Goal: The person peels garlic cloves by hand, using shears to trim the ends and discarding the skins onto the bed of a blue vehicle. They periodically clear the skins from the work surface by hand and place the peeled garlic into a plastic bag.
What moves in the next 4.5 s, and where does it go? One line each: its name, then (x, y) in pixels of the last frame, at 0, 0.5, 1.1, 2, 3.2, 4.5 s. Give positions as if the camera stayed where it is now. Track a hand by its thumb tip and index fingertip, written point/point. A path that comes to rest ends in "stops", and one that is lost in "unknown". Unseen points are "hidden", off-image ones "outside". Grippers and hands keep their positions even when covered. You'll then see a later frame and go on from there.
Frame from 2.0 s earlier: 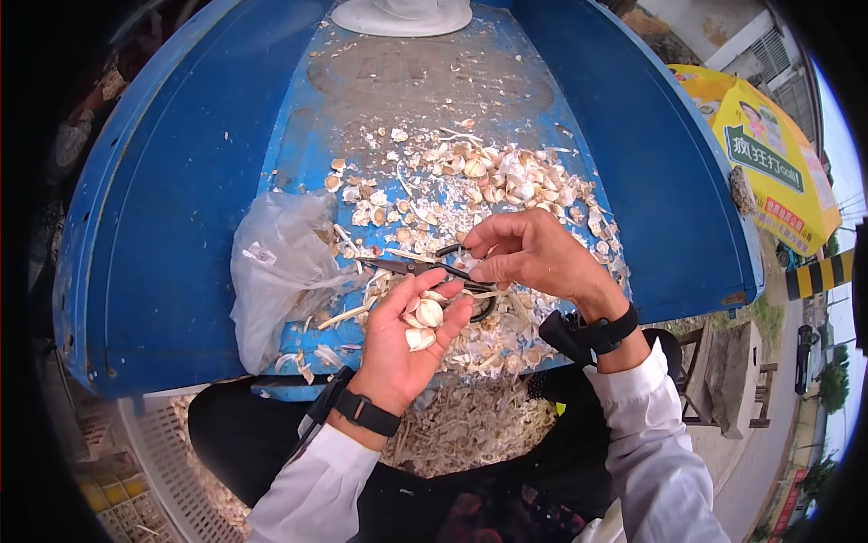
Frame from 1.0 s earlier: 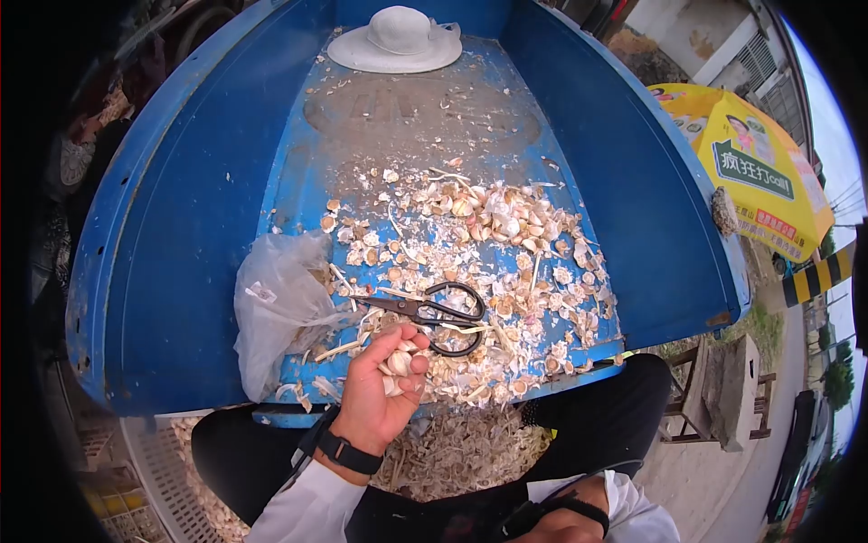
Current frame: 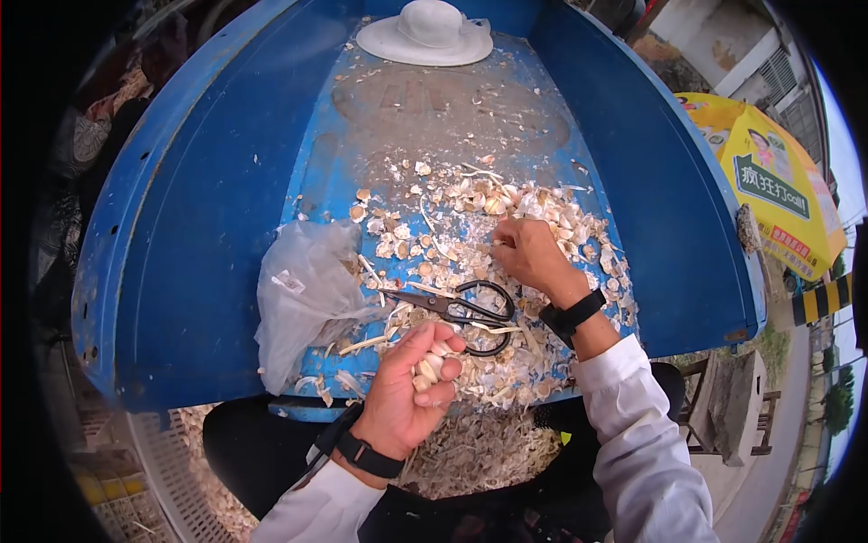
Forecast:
handful of garlic cloves: hidden hidden hidden (451, 346) (417, 306) (432, 287)
left hand: (420, 325)/(443, 334) (199, 514)/(200, 505) (478, 315)/(516, 331) (449, 310)/(467, 315) (400, 286)/(428, 295) (433, 289)/(440, 278)
right hand: (503, 244)/(506, 244) (561, 294)/(566, 304) (520, 340)/(519, 329) (520, 223)/(522, 212) (432, 302)/(434, 294) (440, 288)/(434, 272)

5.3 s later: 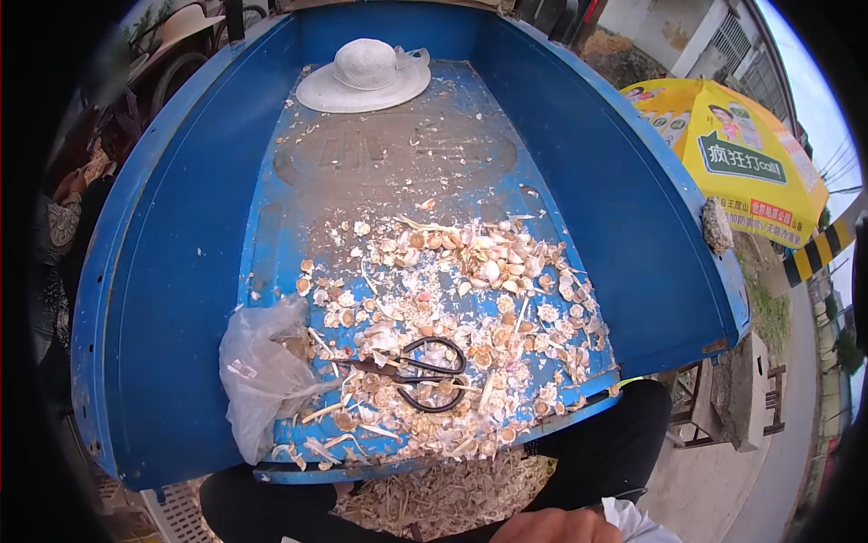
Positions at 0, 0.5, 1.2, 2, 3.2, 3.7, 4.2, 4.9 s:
handful of garlic cloves: hidden hidden (349, 416) (376, 414) (632, 459) hidden hidden hidden

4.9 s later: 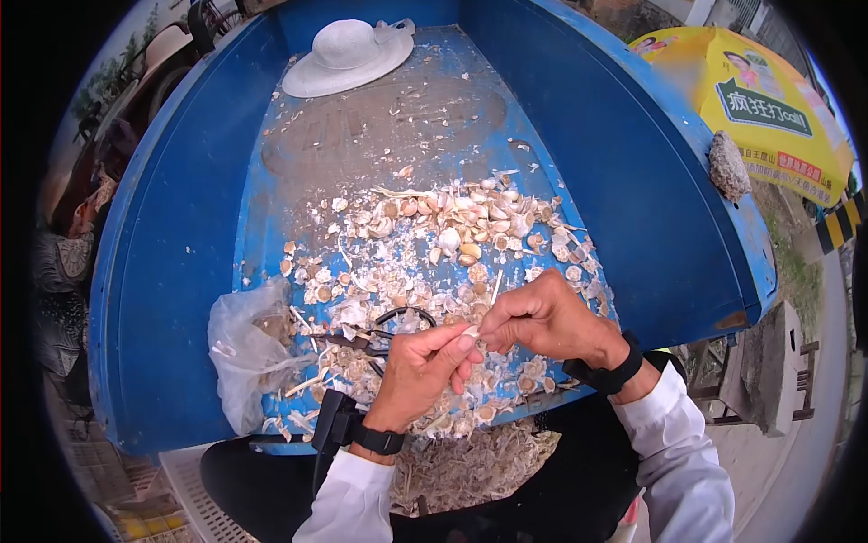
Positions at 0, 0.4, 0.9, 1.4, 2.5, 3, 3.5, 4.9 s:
peeled yellow garlic clove: (471, 251) (471, 251) (464, 257) (603, 376) hidden hidden hidden hidden
left hand: (468, 338)/(477, 329) (447, 354)/(458, 340) (413, 373)/(421, 356) (419, 353)/(435, 360) (453, 265)/(440, 264) (383, 269)/(391, 267) (406, 270)/(420, 261) (377, 275)/(398, 285)
right hand: (488, 334)/(488, 334) (471, 358)/(469, 351) (471, 254)/(469, 248) (582, 391)/(582, 343) (597, 352)/(593, 339) (453, 259)/(452, 249) (417, 261)/(418, 265) (394, 299)/(393, 288)

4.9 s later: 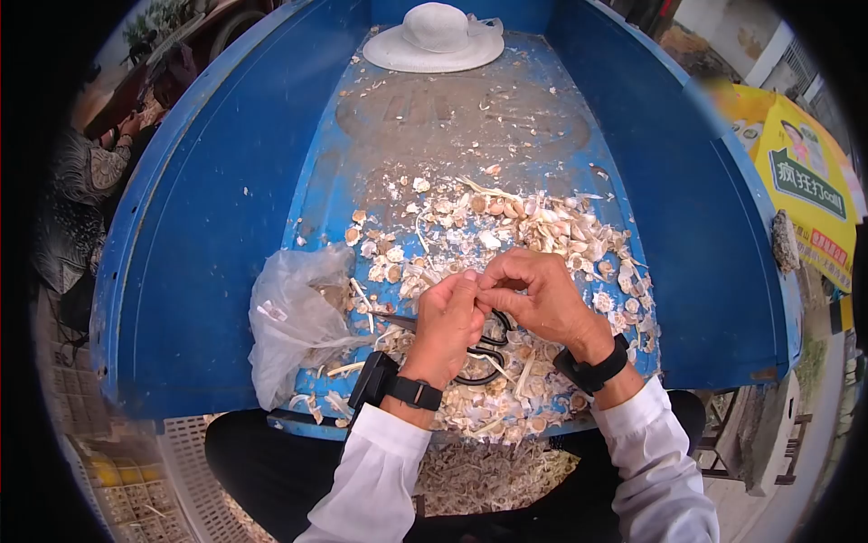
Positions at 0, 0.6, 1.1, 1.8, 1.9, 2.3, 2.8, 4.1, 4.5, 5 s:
handful of garlic cloves: hidden (450, 301) (471, 313) (451, 310) (448, 315) (438, 301) (428, 300) (431, 292) (468, 280) (466, 287)
left hand: (471, 268)/(487, 283) (436, 268)/(456, 277) (468, 269)/(485, 271) (452, 292)/(467, 272) (445, 286)/(463, 281) (421, 265)/(450, 267) (401, 265)/(430, 258) (406, 261)/(432, 255) (452, 249)/(469, 249) (448, 259)/(466, 253)
right hand: (487, 297)/(488, 285) (544, 227)/(544, 215) (510, 254)/(508, 243) (505, 255)/(506, 240) (469, 239)/(467, 224) (446, 244)/(438, 239) (443, 236)/(436, 225) (455, 231)/(457, 225) (500, 229)/(506, 227) (499, 252)/(501, 251)

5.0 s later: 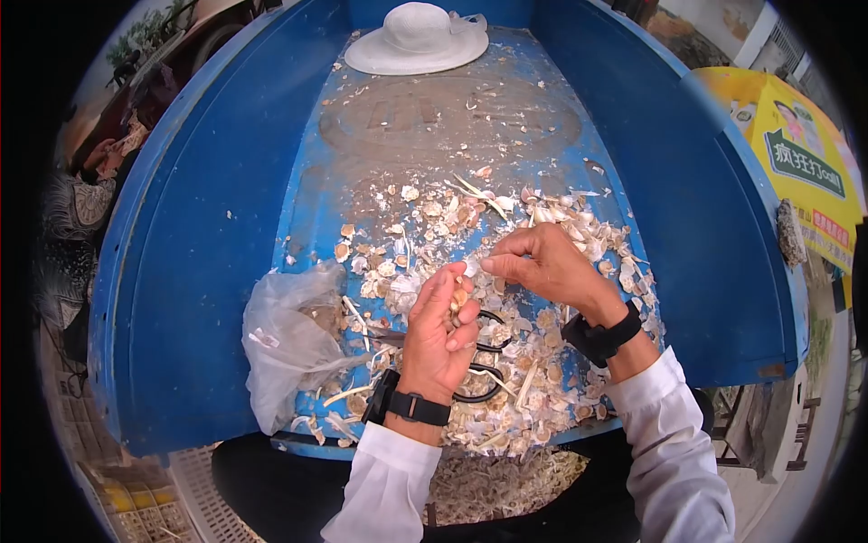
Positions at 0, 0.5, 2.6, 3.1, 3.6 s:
left hand: (438, 274)/(458, 266) (449, 276)/(461, 268) (219, 502)/(212, 490) unknown
right hand: (493, 262)/(495, 260) (485, 243)/(481, 232) (527, 283)/(533, 285) unknown

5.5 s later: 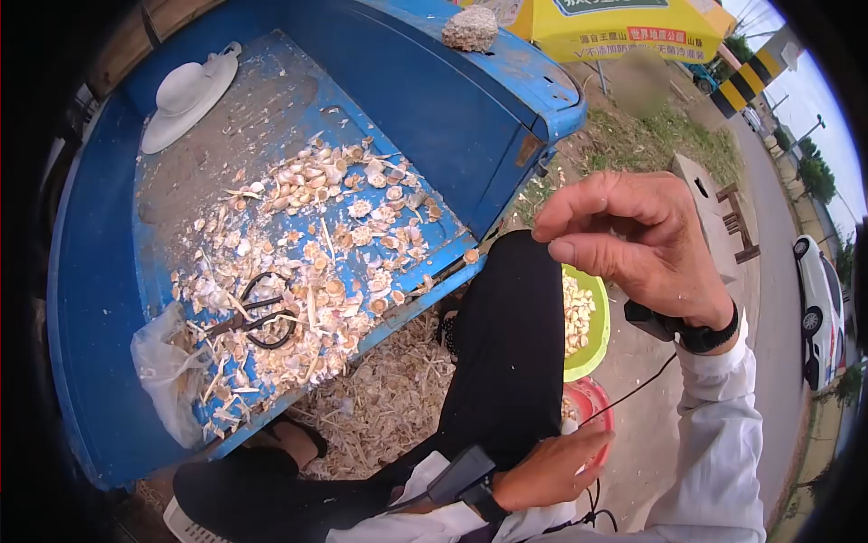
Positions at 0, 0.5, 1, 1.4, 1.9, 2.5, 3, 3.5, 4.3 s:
few pale garlic cloves: hidden hidden hidden hidden (310, 274) (310, 256) (316, 256) hidden hidden

